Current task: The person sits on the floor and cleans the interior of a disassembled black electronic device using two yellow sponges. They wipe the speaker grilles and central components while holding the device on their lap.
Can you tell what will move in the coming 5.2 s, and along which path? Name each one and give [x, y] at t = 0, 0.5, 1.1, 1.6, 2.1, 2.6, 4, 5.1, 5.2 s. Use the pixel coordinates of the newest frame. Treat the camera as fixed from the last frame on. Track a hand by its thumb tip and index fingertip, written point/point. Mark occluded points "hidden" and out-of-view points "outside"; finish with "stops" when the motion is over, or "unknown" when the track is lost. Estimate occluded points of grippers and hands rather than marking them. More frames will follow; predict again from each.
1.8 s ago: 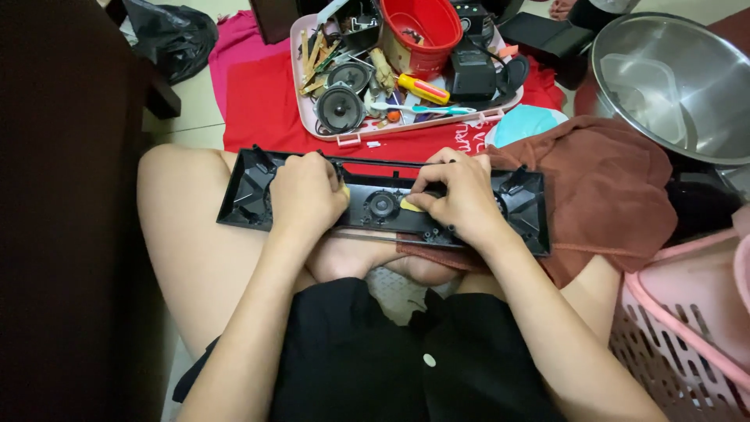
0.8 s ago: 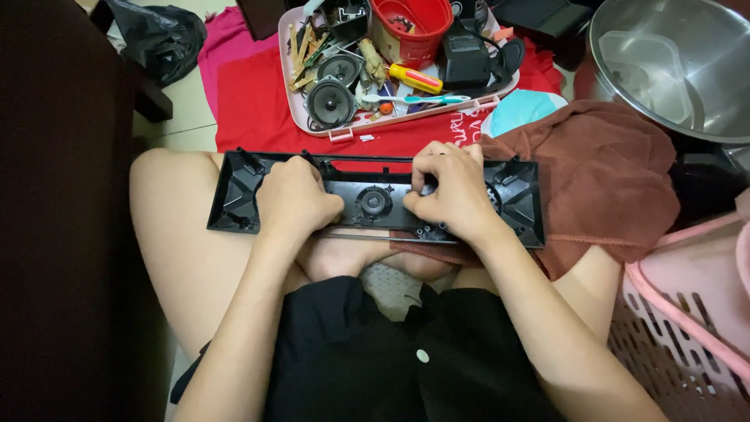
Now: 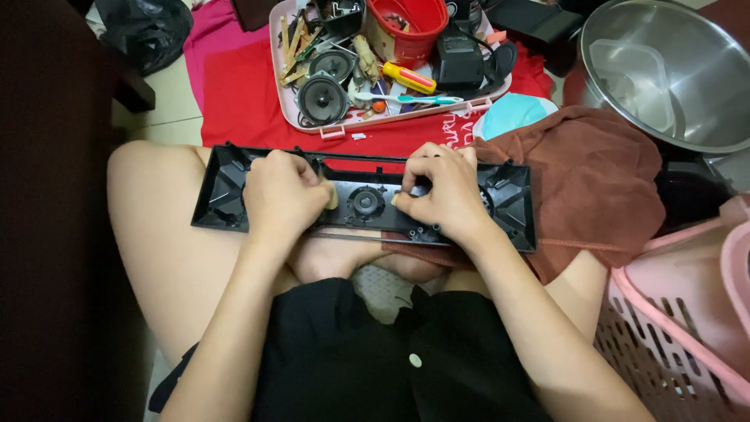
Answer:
black plastic speaker panel: [364, 200] [365, 202] [367, 201] [366, 199] [372, 194] [373, 196] [383, 222] [378, 206] [379, 205]
small yellow sponge: [330, 197] [344, 205] [343, 203] [341, 196] [346, 195] [345, 204] [350, 224] [342, 207] [352, 204]
small yellow sponge: [396, 200] [395, 202] [395, 203] [394, 202] [401, 197] [407, 202] [419, 230] [406, 207] [408, 208]
left hand: [321, 191]/[315, 194] [332, 207]/[330, 207] [318, 201]/[327, 207] [326, 199]/[326, 199] [327, 197]/[332, 196] [333, 202]/[337, 202] [342, 225]/[350, 212] [340, 196]/[341, 198] [346, 199]/[347, 201]
right hand: [401, 201]/[409, 196] [401, 203]/[411, 198] [400, 201]/[407, 197] [400, 200]/[405, 194] [405, 194]/[406, 187] [407, 198]/[419, 194] [414, 226]/[413, 217] [407, 202]/[410, 196] [409, 202]/[413, 198]

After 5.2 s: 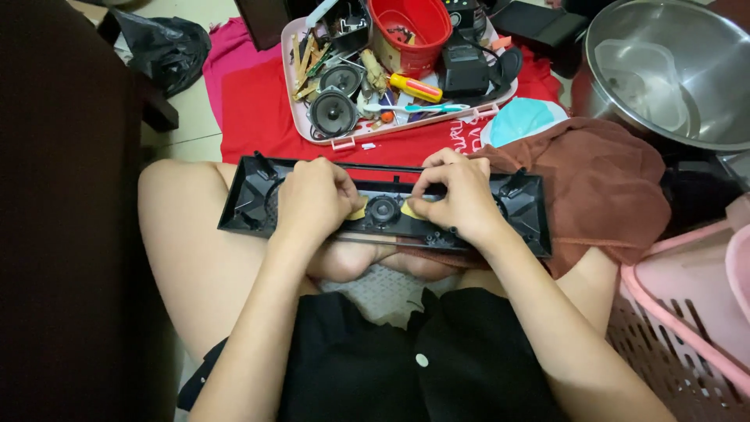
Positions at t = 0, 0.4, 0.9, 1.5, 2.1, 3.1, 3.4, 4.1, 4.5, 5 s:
small yellow sponge: [357, 209] [353, 201] [352, 201] [348, 200] stops
left hand: [351, 204]/[353, 206] [346, 198]/[339, 201] [343, 196]/[338, 199] [338, 199]/[335, 202] [333, 194]/[332, 199] [334, 193]/[335, 195] [334, 195]/[337, 199] [336, 194]/[332, 195] [328, 188]/[329, 191] [332, 193]/[329, 196]
right hand: [412, 204]/[416, 200] [409, 213]/[418, 206] stops

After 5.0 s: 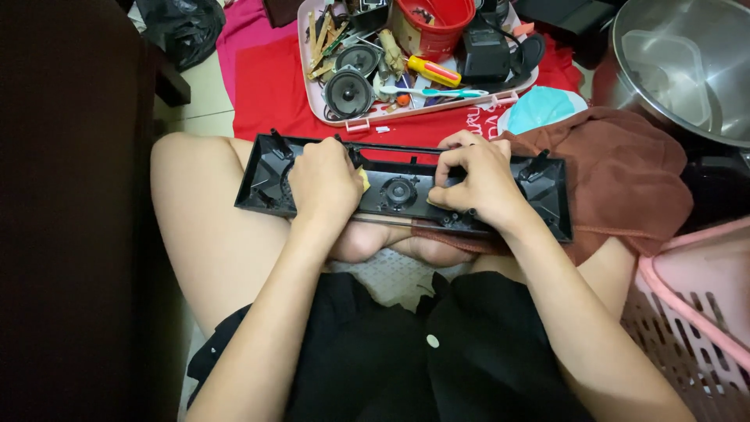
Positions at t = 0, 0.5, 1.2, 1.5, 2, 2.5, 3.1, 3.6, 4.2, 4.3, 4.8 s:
black plastic speaker panel: [400, 191] [400, 190] [402, 189] [403, 191] [403, 192] [406, 190] [406, 191] [410, 192] stops
small yellow sponge: [363, 181] [364, 179] [369, 182] [374, 192] [373, 191] [374, 196] [374, 178] [378, 191] [380, 174] stops
small yellow sponge: [436, 204] [427, 198] [431, 199] [438, 202] [433, 198] [429, 171] [398, 195] [400, 192] [405, 205] [407, 196] [406, 206]
left hand: [351, 172]/[347, 175] [352, 173]/[352, 176] [350, 173]/[354, 175] [361, 187]/[366, 186] [360, 186]/[366, 188] [372, 189]/[376, 187] [366, 174]/[364, 178] [373, 187]/[376, 187] [374, 171]/[375, 177] [373, 171]/[376, 175] [380, 175]/[375, 175]
right hand: [427, 198]/[438, 192] [425, 199]/[433, 189] [424, 199]/[434, 189] [426, 201]/[437, 190] [428, 198]/[432, 188] [433, 163]/[436, 155] [389, 206]/[396, 190] [392, 194]/[399, 182] [392, 208]/[405, 198] [399, 197]/[411, 189] [397, 206]/[410, 201]

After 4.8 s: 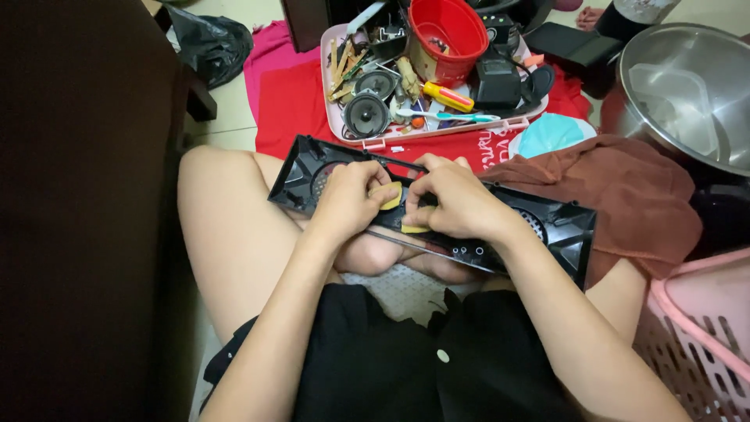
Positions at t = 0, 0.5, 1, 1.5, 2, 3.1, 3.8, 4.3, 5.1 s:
small yellow sponge: [391, 196] [395, 200] [396, 193] [396, 216] [397, 213] stops
left hand: [392, 194]/[387, 193] [391, 199]/[392, 192] [391, 189]/[390, 182] [395, 214]/[394, 206] [392, 214]/[391, 202] [387, 211]/[391, 200] [392, 220]/[392, 206] [390, 210]/[389, 200] [393, 217]/[393, 204]
right hand: [408, 224]/[420, 219] [402, 223]/[420, 216] [412, 221]/[420, 217] [409, 224]/[421, 220] [417, 215]/[425, 212] [424, 217]/[430, 215] [417, 216]/[427, 213] [417, 221]/[420, 218] [416, 222]/[416, 218]

